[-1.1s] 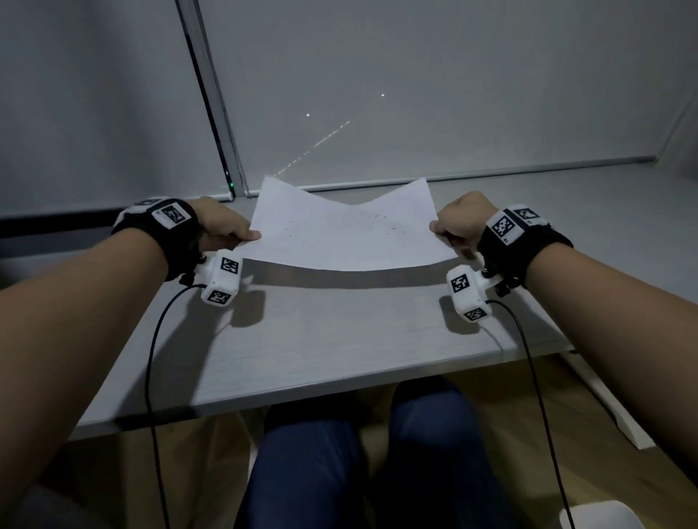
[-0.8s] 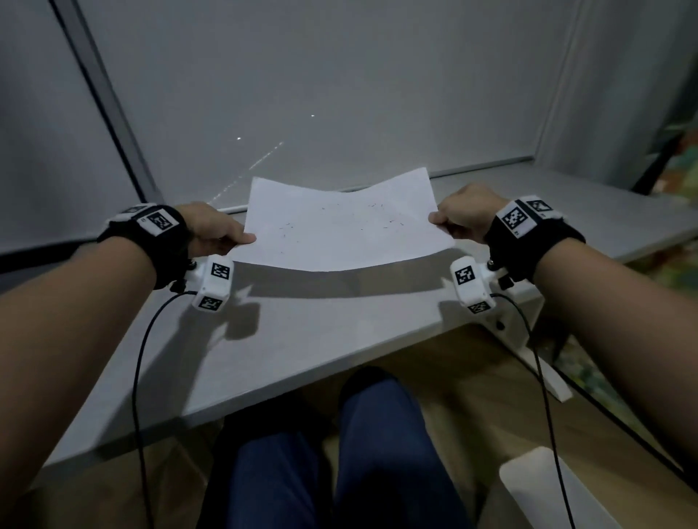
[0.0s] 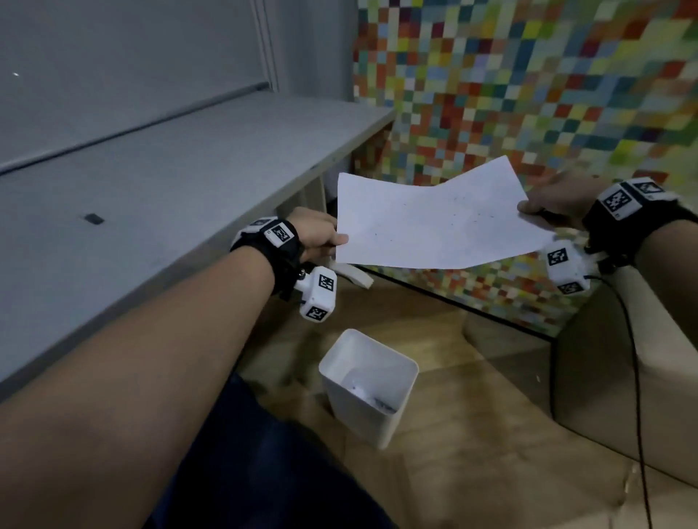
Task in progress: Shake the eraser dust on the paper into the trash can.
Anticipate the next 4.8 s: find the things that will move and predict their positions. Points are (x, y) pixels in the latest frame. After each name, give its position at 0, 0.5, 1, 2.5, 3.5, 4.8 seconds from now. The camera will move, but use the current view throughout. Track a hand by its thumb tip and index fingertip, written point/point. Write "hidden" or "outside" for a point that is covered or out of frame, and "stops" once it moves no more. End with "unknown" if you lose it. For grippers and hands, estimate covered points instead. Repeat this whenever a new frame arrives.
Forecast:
white sheet of paper: (436, 221) (336, 318) (325, 367) (318, 346) (306, 353) (304, 354)
left hand: (340, 242)/(342, 234) (265, 339)/(268, 336) (256, 376)/(257, 372) (285, 362)/(280, 359) (262, 368)/(254, 368) (259, 365)/(259, 363)
right hand: (526, 205)/(538, 207) (411, 333)/(417, 336) (387, 368)/(391, 367) (299, 349)/(286, 357) (345, 362)/(351, 387) (304, 358)/(305, 350)

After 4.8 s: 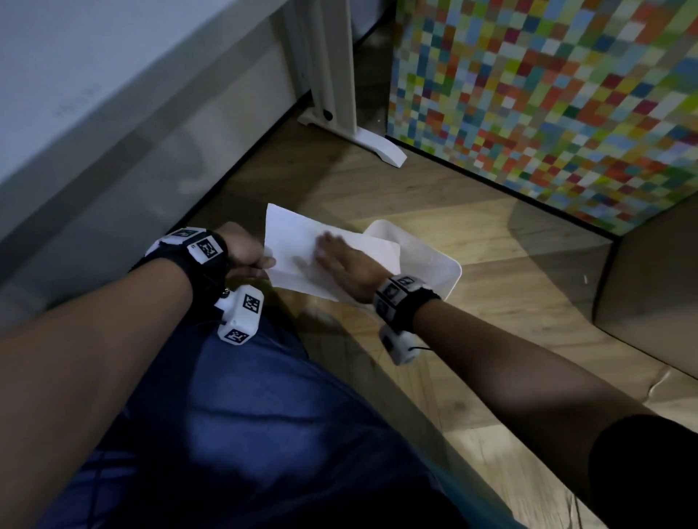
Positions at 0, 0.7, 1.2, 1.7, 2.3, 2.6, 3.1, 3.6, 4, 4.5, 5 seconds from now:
white sheet of paper: (325, 253) (322, 253) (332, 247) (326, 241) (330, 249) (326, 258) (397, 171) outside outside outside outside
left hand: (271, 265)/(270, 262) (264, 263)/(264, 260) (276, 257)/(273, 257) (272, 253)/(269, 250) (267, 249)/(265, 247) (253, 251)/(251, 249) (263, 176)/(255, 169) outside outside outside outside
right hand: (325, 259)/(326, 248) (348, 256)/(350, 238) (307, 270)/(296, 257) (310, 270)/(302, 261) (380, 256)/(395, 272) (386, 263)/(400, 268) (505, 140)/(545, 155) outside outside outside outside

